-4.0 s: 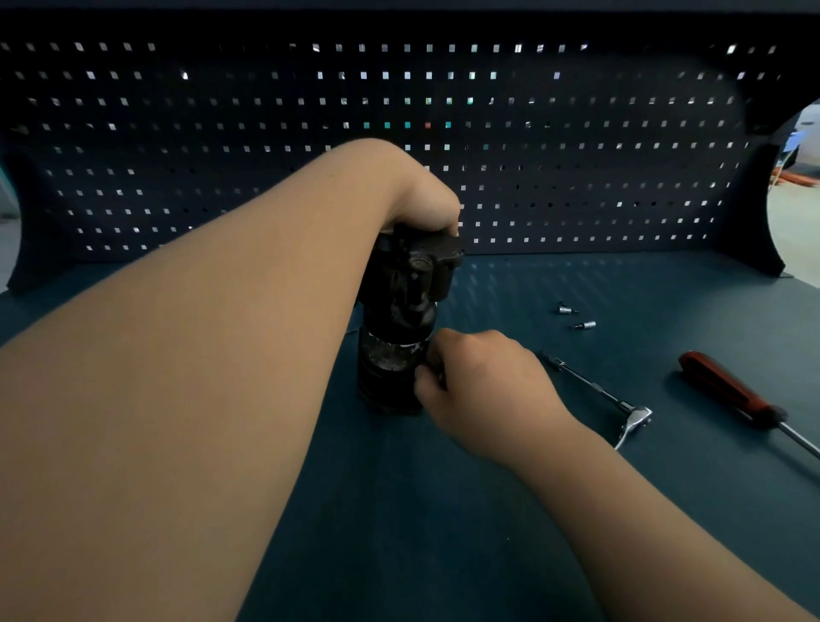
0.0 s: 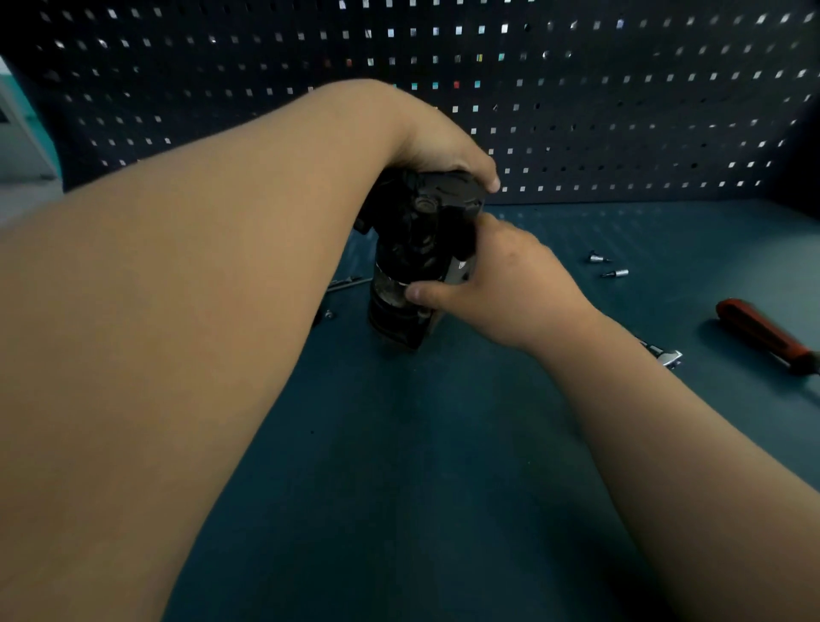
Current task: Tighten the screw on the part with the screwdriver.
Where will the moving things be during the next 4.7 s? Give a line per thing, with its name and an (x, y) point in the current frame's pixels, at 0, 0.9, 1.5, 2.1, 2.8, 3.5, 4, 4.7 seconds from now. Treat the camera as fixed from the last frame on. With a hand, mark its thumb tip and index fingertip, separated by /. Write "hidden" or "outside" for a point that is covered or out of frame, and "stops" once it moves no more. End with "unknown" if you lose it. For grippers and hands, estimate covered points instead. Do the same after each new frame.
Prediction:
left hand: (491, 183)/(477, 181) (464, 165)/(424, 168) (469, 165)/(439, 182) (468, 159)/(445, 177) (469, 161)/(440, 173) (466, 161)/(442, 172) (469, 163)/(438, 179) (469, 155)/(414, 186)
right hand: (404, 286)/(446, 234) (405, 303)/(440, 311) (416, 301)/(448, 300) (423, 296)/(448, 300) (413, 296)/(450, 304) (418, 290)/(454, 300) (422, 290)/(446, 295) (382, 239)/(461, 145)

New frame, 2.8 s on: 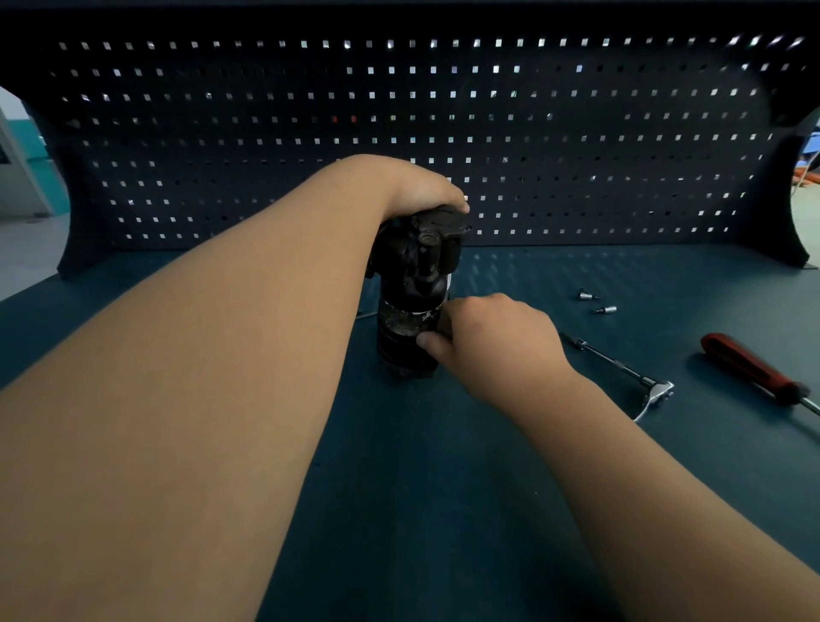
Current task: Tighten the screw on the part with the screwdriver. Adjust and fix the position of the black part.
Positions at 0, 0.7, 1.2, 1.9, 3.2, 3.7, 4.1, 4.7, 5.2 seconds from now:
black and silver air compressor assembly: (414, 291) (416, 290) (415, 292) (423, 286) (412, 293) (371, 299) (367, 299) (382, 309) (390, 320)
left hand: (470, 204)/(444, 215) (468, 204)/(446, 214) (470, 206)/(442, 220) (470, 200)/(420, 226) (398, 321)/(385, 277) (387, 350)/(368, 295) (371, 356)/(363, 300) (379, 350)/(354, 296) (360, 356)/(359, 316)
right hand: (420, 327)/(454, 335) (424, 322)/(459, 331) (428, 321)/(451, 326) (394, 273)/(464, 190) (390, 273)/(428, 234) (414, 270)/(418, 201) (381, 272)/(419, 203) (396, 309)/(437, 239) (394, 286)/(431, 225)

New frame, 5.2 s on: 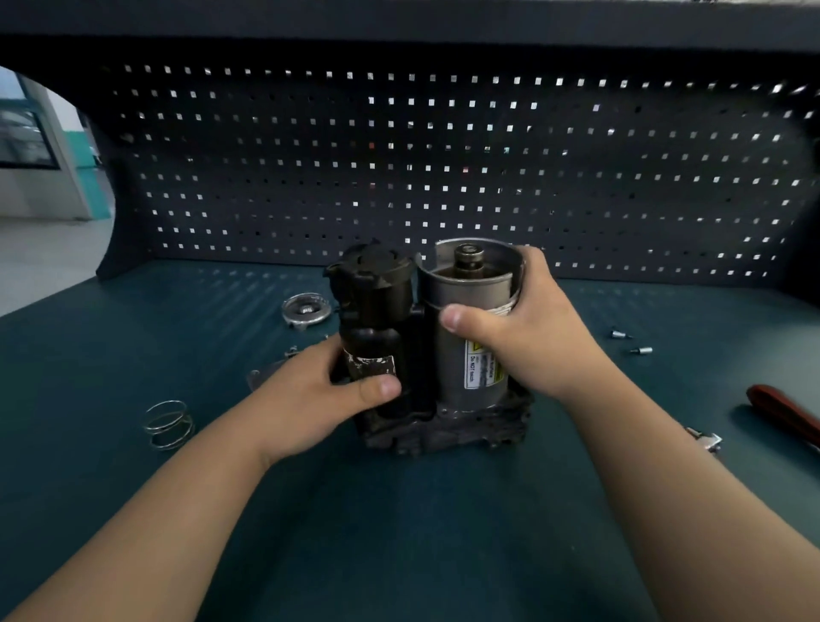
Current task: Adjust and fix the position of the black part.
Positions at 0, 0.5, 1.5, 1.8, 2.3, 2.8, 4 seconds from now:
black and silver air compressor assembly: (429, 349) (423, 345) (431, 347) (436, 339) (445, 340) stops
left hand: (397, 385)/(393, 342) (380, 370)/(348, 382) (381, 356)/(352, 342) (377, 360)/(364, 365) (382, 379)/(380, 377) (380, 375)/(379, 382) (420, 361)/(384, 310)
right hand: (441, 316)/(477, 255) (434, 309)/(469, 258) (448, 305)/(478, 250) (453, 293)/(486, 247) (459, 297)/(496, 251) (457, 299)/(495, 252) (465, 295)/(495, 247)

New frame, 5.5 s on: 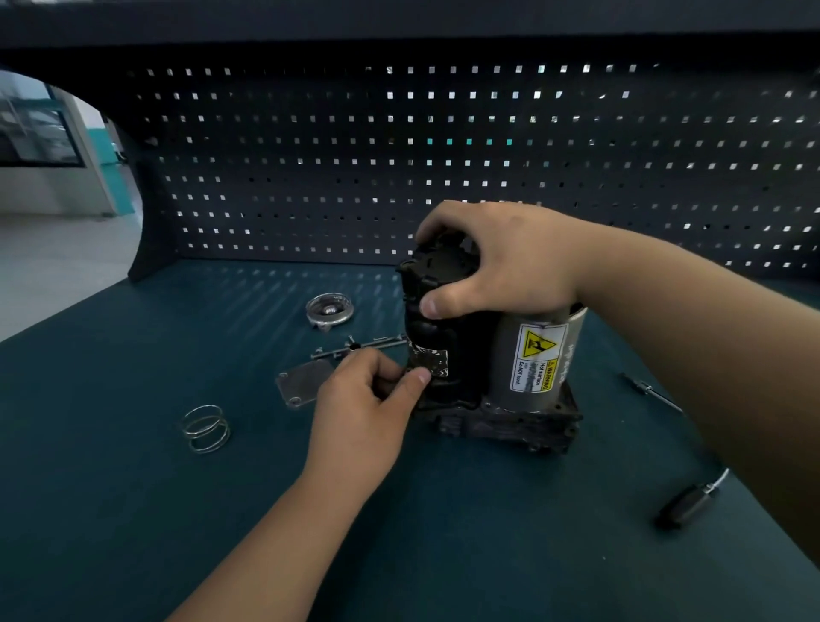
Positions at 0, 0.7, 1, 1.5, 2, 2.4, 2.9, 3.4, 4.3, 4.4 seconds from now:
left hand: (421, 368)/(403, 388) (423, 372)/(411, 374) (423, 374)/(405, 379) (429, 378)/(409, 372) (421, 378)/(416, 382) (419, 374)/(406, 387) (419, 377)/(418, 383) (423, 373)/(417, 385) (429, 373)/(412, 383) (422, 374)/(419, 380)
right hand: (414, 302)/(409, 237) (412, 312)/(402, 263) (417, 312)/(408, 262) (416, 304)/(408, 260) (425, 302)/(412, 263) (417, 302)/(418, 267) (425, 291)/(417, 261) stops

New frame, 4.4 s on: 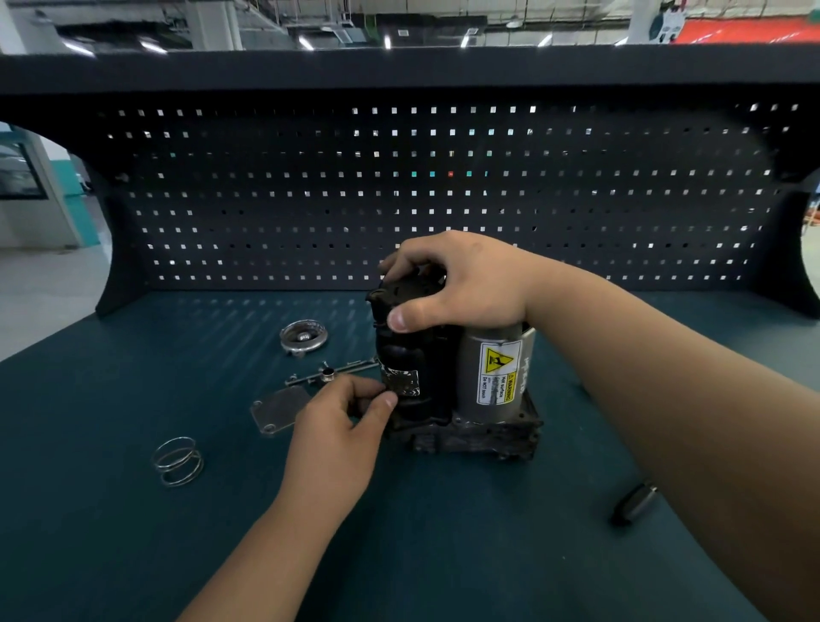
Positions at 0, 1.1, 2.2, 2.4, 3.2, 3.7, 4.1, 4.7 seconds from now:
black and silver air compressor assembly: (456, 367) (465, 360) (485, 355) (489, 355) (439, 401) (433, 415) (389, 415) (408, 410)
left hand: (390, 394)/(387, 399) (432, 335)/(407, 299) (405, 210)/(422, 199) (421, 288)/(448, 290) (436, 388)/(402, 308) (443, 483)/(396, 332) (415, 501)/(379, 352) (371, 428)/(416, 383)
right hand: (381, 318)/(381, 285) (552, 280)/(523, 319) (494, 370)/(501, 298) (489, 385)/(509, 320) (442, 412)/(420, 371) (437, 454)/(418, 411) (365, 472)/(399, 345) (449, 346)/(467, 283)

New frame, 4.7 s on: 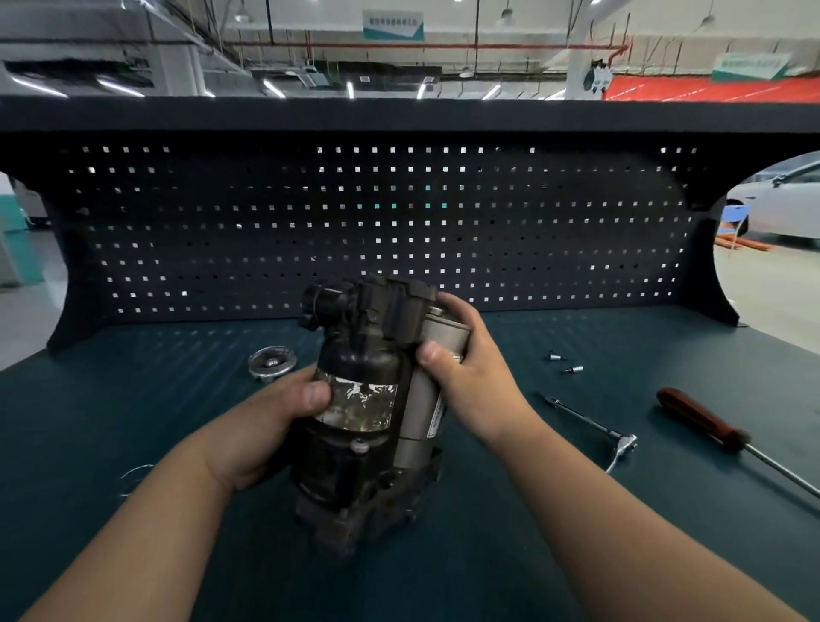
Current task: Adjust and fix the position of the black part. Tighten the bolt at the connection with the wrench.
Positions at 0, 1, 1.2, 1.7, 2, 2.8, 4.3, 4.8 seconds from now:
black and silver air compressor assembly: (374, 410) (460, 403) (442, 421) (410, 453) (410, 434) (395, 422) (401, 420) (402, 422)
ratchet wrench with extension and black handle: (623, 444) (623, 444) (623, 444) (623, 444) (608, 444) (556, 417) (532, 364) (539, 361)
left hand: (339, 417)/(381, 386) (443, 395)/(414, 337) (422, 401)/(404, 345) (401, 450)/(396, 370) (412, 425)/(400, 362) (392, 406)/(378, 352) (405, 383)/(402, 350) (409, 383)/(407, 355)
right hand: (409, 352)/(425, 298) (538, 379)/(531, 391) (521, 398)/(519, 427) (479, 494)/(476, 440) (597, 427)/(622, 419) (541, 403)/(544, 415) (512, 349)/(505, 358) (520, 342)/(510, 354)

